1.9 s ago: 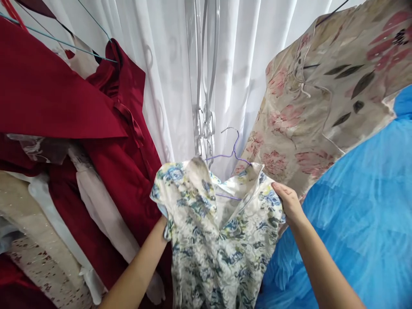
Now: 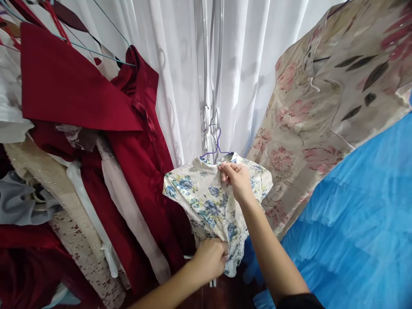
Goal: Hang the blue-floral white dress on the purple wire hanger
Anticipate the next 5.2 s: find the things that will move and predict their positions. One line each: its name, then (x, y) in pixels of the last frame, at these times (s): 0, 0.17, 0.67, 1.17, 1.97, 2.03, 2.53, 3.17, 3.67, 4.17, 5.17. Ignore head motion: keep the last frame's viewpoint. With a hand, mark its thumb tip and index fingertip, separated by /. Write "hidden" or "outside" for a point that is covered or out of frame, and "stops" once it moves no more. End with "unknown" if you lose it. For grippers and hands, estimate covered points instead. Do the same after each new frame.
blue-floral white dress: (216, 206) (217, 211) (202, 196) (229, 227) (250, 234) (246, 230) (219, 211) (205, 199) (222, 206) (239, 234) hidden
purple wire hanger: (217, 156) (217, 156) (217, 156) (217, 156) (217, 156) (217, 156) (217, 156) (210, 159) (220, 155) (220, 183) hidden
left hand: (224, 251)/(230, 255) (214, 201)/(218, 193) (158, 153)/(163, 153) (204, 199)/(208, 201) (226, 237)/(222, 235) (221, 226)/(216, 230) (203, 192)/(203, 196) (159, 156)/(165, 153) (194, 147)/(193, 150) (214, 176)/(211, 179) unknown
right hand: (221, 164)/(219, 172) (222, 169)/(220, 176) (213, 191)/(218, 201) (229, 225)/(233, 230) (272, 200)/(278, 204) (270, 188)/(277, 193) (231, 162)/(235, 171) (234, 163)/(238, 170) unknown

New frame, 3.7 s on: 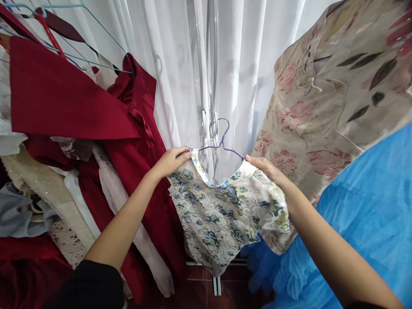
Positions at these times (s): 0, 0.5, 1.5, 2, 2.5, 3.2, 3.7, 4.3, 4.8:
blue-floral white dress: (222, 215) (241, 247) hidden hidden (207, 225) (209, 224) (204, 217) (201, 205) (204, 206)
purple wire hanger: (219, 161) (219, 191) hidden hidden (210, 169) stops
left hand: (192, 153)/(192, 155) (213, 183)/(211, 186) unknown

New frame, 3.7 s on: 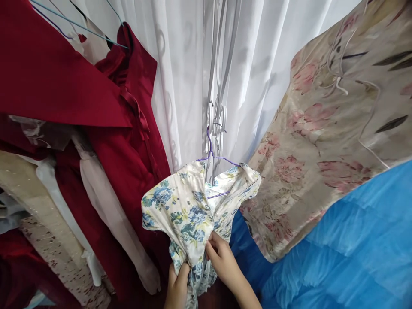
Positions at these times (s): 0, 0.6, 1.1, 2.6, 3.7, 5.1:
blue-floral white dress: (200, 223) (197, 210) (201, 212) (198, 211) (268, 272) (208, 224)
purple wire hanger: (215, 172) (215, 172) (215, 172) (215, 172) (215, 172) (186, 163)
left hand: (188, 261)/(187, 254) (198, 241)/(199, 231) (198, 249)/(200, 251) (145, 176)/(145, 180) unknown
right hand: (204, 241)/(207, 250) (198, 237)/(200, 249) (201, 233)/(203, 243) (205, 213)/(208, 220) (279, 219)/(282, 214) (217, 164)/(219, 170)

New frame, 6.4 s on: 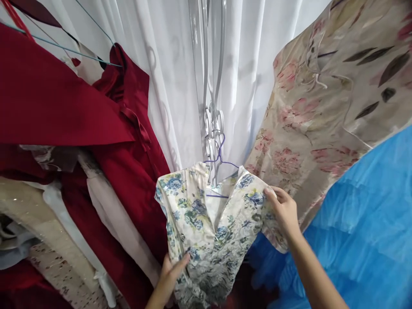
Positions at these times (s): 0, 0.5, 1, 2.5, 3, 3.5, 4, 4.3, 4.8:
blue-floral white dress: (211, 236) (213, 223) (213, 229) (223, 227) (211, 225) (220, 232) (242, 291) (265, 273) (227, 242)
left hand: (186, 253)/(183, 244) (209, 265)/(204, 253) (209, 268)/(203, 257) (210, 167)/(212, 175) (214, 173)/(215, 177) (163, 199)/(166, 206) (251, 242)/(255, 242) (234, 276)/(232, 273) (178, 227)/(180, 230)
right hand: (264, 192)/(264, 191) (227, 230)/(229, 238) (218, 228)/(220, 236) (223, 190)/(229, 198) (219, 185)/(224, 192) (232, 217)/(239, 227) (240, 256)/(234, 253) (282, 234)/(293, 241) (247, 183)/(239, 166)

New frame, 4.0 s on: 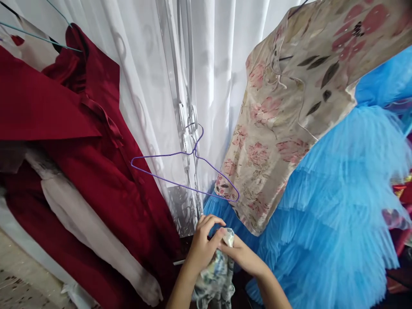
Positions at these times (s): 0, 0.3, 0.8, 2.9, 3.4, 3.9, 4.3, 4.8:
blue-floral white dress: (216, 275) (237, 255) (203, 232) (205, 245) (190, 223) (185, 221) (194, 216) (205, 216)
left hand: (224, 229)/(228, 229) (211, 263)/(211, 261) (156, 225)/(157, 228) unknown
right hand: (215, 243)/(210, 242) (250, 219)/(259, 223) (220, 175)/(214, 160) (252, 238)/(252, 234) (199, 232)/(200, 241) (196, 243)/(203, 254) (200, 251)/(206, 259) (200, 174)/(199, 180)

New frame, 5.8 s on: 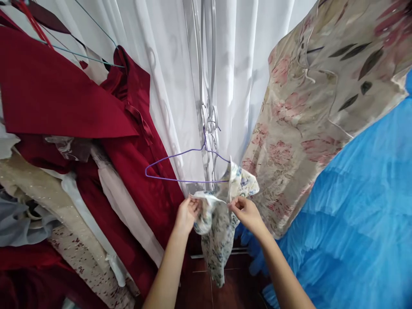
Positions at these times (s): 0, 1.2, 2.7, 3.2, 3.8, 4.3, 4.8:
blue-floral white dress: (221, 219) (226, 214) (235, 233) (208, 211) (210, 217) (218, 215) (220, 197)
purple wire hanger: (201, 165) (201, 165) (237, 164) (218, 160) stops
left hand: (199, 192)/(200, 200) (169, 190)/(170, 191) unknown
right hand: (226, 206)/(229, 209) (241, 158)/(239, 158) (285, 174)/(276, 175) (276, 182)/(280, 177) (220, 214)/(222, 219) (223, 220)/(225, 228) (225, 171)/(226, 181)

